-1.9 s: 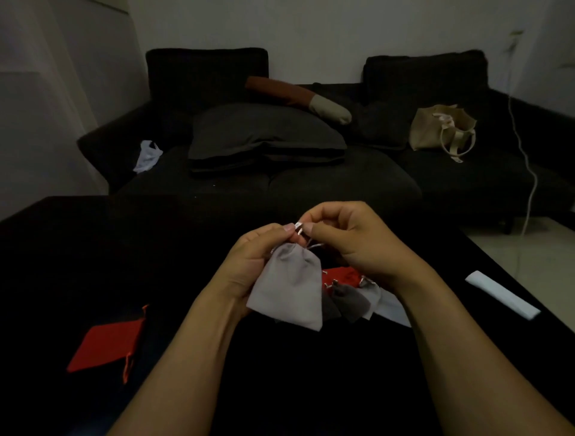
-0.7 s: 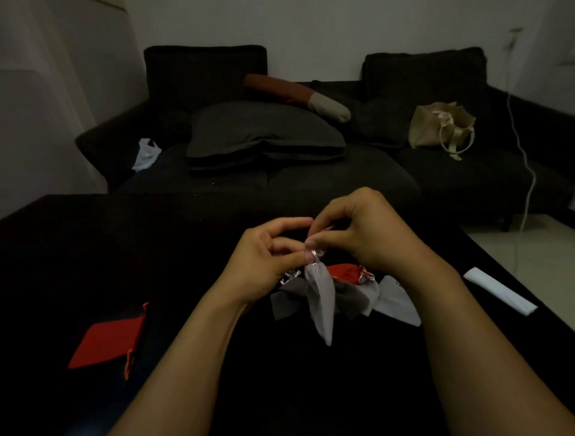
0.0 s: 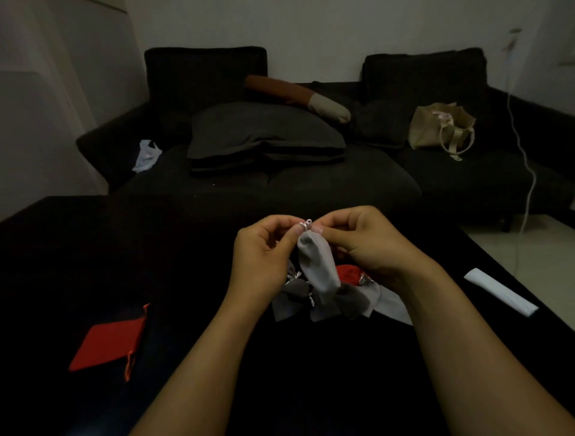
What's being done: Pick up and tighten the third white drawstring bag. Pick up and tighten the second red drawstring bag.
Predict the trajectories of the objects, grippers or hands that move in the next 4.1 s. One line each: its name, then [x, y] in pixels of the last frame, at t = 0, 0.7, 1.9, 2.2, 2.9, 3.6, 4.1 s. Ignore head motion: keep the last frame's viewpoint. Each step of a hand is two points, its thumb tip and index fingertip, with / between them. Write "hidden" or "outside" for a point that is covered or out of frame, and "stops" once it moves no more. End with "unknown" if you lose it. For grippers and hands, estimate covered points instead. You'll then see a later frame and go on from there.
white drawstring bag: [319, 265] [323, 272] [324, 274] [322, 272] [300, 259] [256, 292] [226, 316]
red drawstring bag: [110, 343] [110, 343] [110, 343] [110, 343] [110, 343] [110, 343] [126, 350]
left hand: [299, 227]/[306, 223] [304, 231]/[306, 222] [309, 239]/[313, 231] [311, 236]/[313, 229] [288, 226]/[289, 231] [233, 254]/[234, 250] [129, 345]/[126, 324]
right hand: [315, 230]/[308, 236] [314, 234]/[307, 234] [315, 228]/[303, 236] [316, 225]/[303, 232] [321, 220]/[316, 233] [261, 266]/[273, 277] [230, 288]/[237, 272]

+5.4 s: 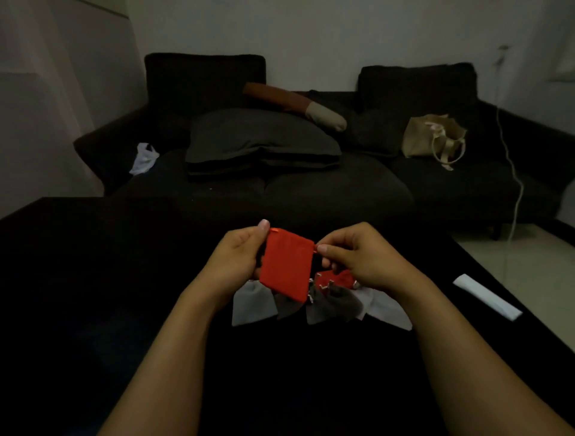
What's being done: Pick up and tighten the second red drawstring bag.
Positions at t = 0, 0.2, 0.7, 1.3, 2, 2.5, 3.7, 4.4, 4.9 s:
red drawstring bag: [287, 263] [298, 253] [315, 260] [284, 258] [299, 290] [303, 285] [302, 278] [302, 265] [297, 239]
left hand: [268, 219]/[275, 250] [264, 208]/[274, 240] [248, 203]/[256, 221] [279, 211]/[290, 212] [315, 247]/[324, 251] [291, 235]/[305, 247] [289, 237]/[289, 225] [287, 227]/[292, 237] [272, 210]/[275, 228]
right hand: [320, 247]/[313, 256] [335, 229]/[339, 251] [345, 197]/[351, 214] [305, 210]/[295, 202] [299, 224]/[292, 225] [307, 238]/[304, 228] [292, 247]/[285, 249] [314, 209]/[318, 225] [326, 194]/[331, 208]

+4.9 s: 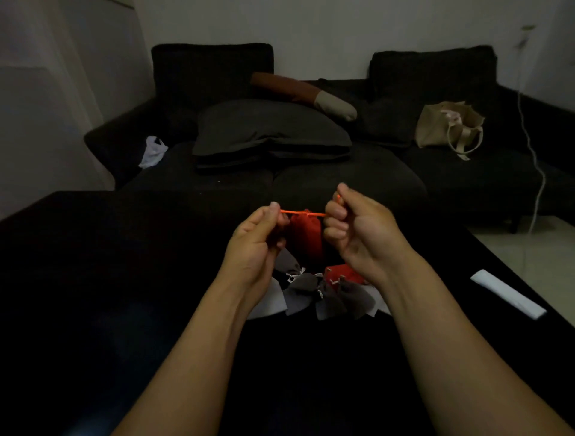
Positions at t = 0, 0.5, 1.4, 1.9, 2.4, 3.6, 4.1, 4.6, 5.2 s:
red drawstring bag: [306, 236] [299, 245] [299, 264] [308, 302] [301, 285] [326, 280] [322, 255] [312, 265] [309, 268]
left hand: [280, 204]/[283, 222] [294, 210]/[308, 223] [295, 227]/[304, 223] [299, 258]/[308, 262] [296, 242]/[306, 241] [307, 242]/[306, 214] [300, 222]/[302, 219] [300, 229]/[303, 221] [306, 231]/[307, 222]
right hand: [336, 187]/[342, 201] [330, 191]/[330, 210] [308, 230]/[309, 243] [302, 264]/[298, 255] [304, 243]/[305, 247] [311, 238]/[306, 233] [311, 226]/[304, 228] [308, 240]/[305, 234] [309, 231]/[299, 244]

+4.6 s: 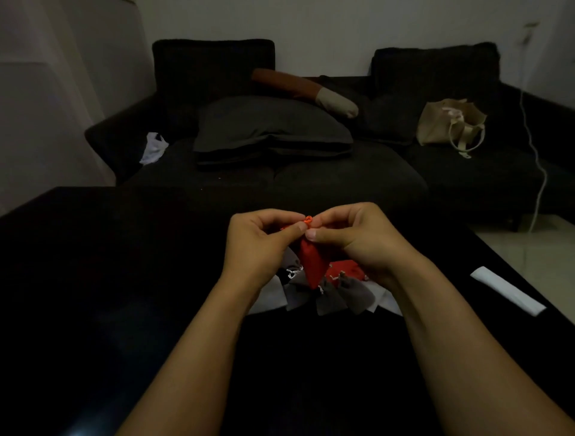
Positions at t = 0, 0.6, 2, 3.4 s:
red drawstring bag: [313, 260] [310, 263] [315, 251] [306, 307]
left hand: [301, 224]/[304, 216] [307, 226]/[308, 217] [303, 216]/[306, 209] [297, 295]/[293, 273]
right hand: [309, 235]/[306, 229] [310, 226]/[300, 239] [321, 204]/[321, 216] [303, 300]/[316, 290]

